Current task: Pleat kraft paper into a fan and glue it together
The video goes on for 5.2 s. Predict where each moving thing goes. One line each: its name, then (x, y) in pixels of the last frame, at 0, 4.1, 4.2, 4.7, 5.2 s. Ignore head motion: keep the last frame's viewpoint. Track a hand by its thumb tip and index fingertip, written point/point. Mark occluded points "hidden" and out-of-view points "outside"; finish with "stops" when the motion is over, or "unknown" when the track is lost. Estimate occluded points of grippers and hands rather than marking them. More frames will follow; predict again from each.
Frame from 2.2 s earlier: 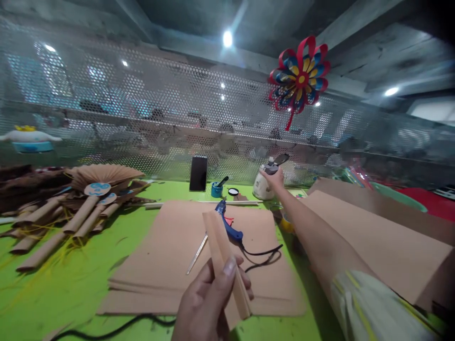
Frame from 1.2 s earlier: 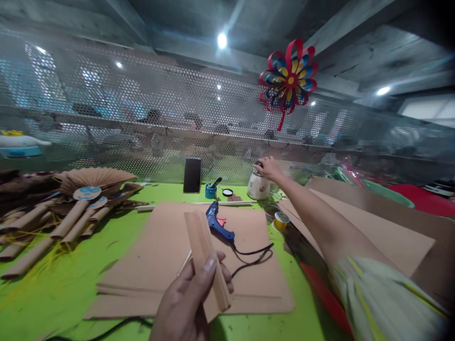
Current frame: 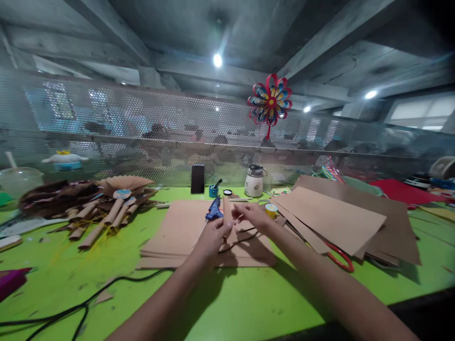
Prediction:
pleated kraft paper: (228, 218) (219, 228) (217, 228) (213, 222) (207, 235)
left hand: (237, 222)/(237, 226) (225, 237)/(227, 230) (225, 237)/(226, 231) (221, 230)/(223, 228) (210, 220)/(209, 220)
right hand: (233, 206)/(232, 217) (232, 224)/(232, 230) (223, 219)/(226, 228) (216, 239)/(222, 253) (209, 251)/(217, 267)

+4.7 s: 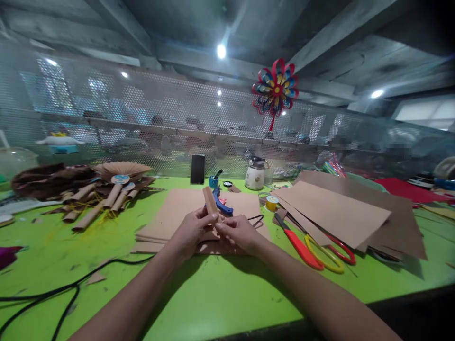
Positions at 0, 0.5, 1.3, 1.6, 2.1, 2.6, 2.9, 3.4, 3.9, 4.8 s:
pleated kraft paper: (212, 207) (205, 220) (205, 235) (208, 227) (210, 219) (208, 218) (171, 197) (221, 235) (227, 260) (216, 263)
spool of yellow thread: (272, 203) (272, 203) (272, 203) (272, 203) (272, 203) (272, 203) (272, 203) (272, 203) (272, 203) (264, 174)
left hand: (220, 215)/(222, 214) (209, 205)/(208, 205) (210, 205)/(209, 211) (214, 205)/(214, 209) (219, 212)/(222, 216) (215, 209)/(217, 208) (179, 191)/(182, 188) (230, 225)/(230, 232) (228, 235)/(228, 243) (228, 221)/(230, 213)
right hand: (215, 224)/(220, 239) (208, 235)/(215, 252) (204, 236)/(209, 251) (207, 231)/(209, 244) (208, 230)/(207, 237) (207, 229)/(207, 243) (224, 212)/(223, 223) (242, 198)/(240, 206) (251, 191)/(247, 197) (265, 179)/(269, 167)

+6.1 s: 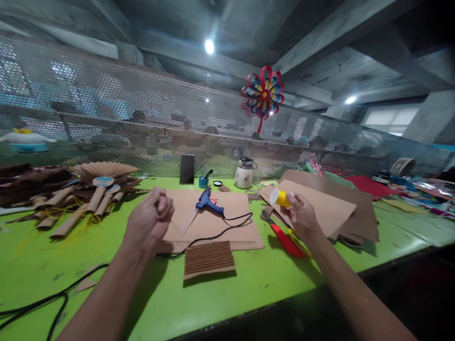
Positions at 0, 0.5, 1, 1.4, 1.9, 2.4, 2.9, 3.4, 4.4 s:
spool of yellow thread: (281, 198) (302, 200) (323, 201) (248, 201) (211, 193) (220, 197) (266, 187) (324, 191) (279, 189)
left hand: (161, 190)/(163, 195) (138, 194)/(136, 198) (187, 196)/(188, 200) (204, 210)/(192, 222) (212, 205)/(219, 207) (206, 207)/(206, 212) (192, 199)/(189, 202) (173, 194)/(163, 198) (149, 186)/(134, 193)

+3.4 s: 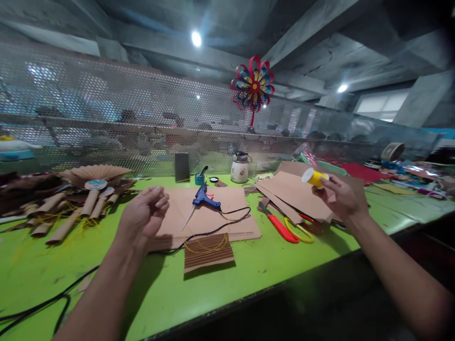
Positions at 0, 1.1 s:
spool of yellow thread: (315, 178) (273, 180)
left hand: (166, 191)/(156, 195) (140, 185)/(126, 192)
right hand: (322, 180)/(319, 176) (275, 178)/(278, 174)

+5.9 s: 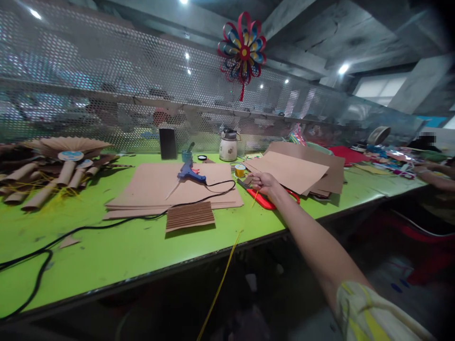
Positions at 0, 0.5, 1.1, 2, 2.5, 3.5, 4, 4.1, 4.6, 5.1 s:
length of yellow thread: (226, 270) (244, 247) (225, 234) (215, 221) (216, 218) (216, 222) (215, 221) (214, 221) (212, 224) (216, 225)
right hand: (251, 171)/(248, 173) (239, 172)/(239, 169) (236, 169)/(235, 169) (227, 174)/(225, 186) (233, 169)/(230, 174) (226, 175)/(224, 180) (225, 176)/(227, 180) (225, 175)/(227, 180) (249, 167)/(247, 171) (273, 179)/(274, 174)

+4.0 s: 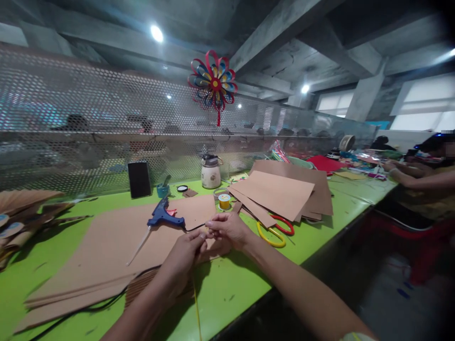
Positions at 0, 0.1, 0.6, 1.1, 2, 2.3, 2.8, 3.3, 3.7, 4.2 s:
scissors with yellow and red handles: (272, 228) (272, 228) (272, 228) (272, 228) (270, 228) (285, 214) (245, 239) (226, 231) (230, 234) (251, 248)
length of yellow thread: (196, 298) (196, 299) (195, 298) (199, 303) (193, 302) (192, 300) (189, 296) (183, 292) (182, 295) (173, 301)
left hand: (214, 234)/(212, 244) (213, 233)/(212, 242) (211, 231)/(211, 239) (213, 231)/(211, 238) (197, 230)/(201, 235) (188, 224)/(190, 229) (187, 223)/(187, 227) (188, 225)/(189, 228) (188, 224)/(190, 229) (161, 204)/(166, 204)
right hand: (207, 225)/(211, 227) (207, 223)/(210, 226) (235, 202)/(234, 206) (264, 208)/(263, 201) (274, 230)/(266, 219) (285, 224)/(275, 217) (227, 231)/(232, 250) (211, 223)/(215, 240) (212, 227)/(216, 243) (234, 237)/(242, 250)

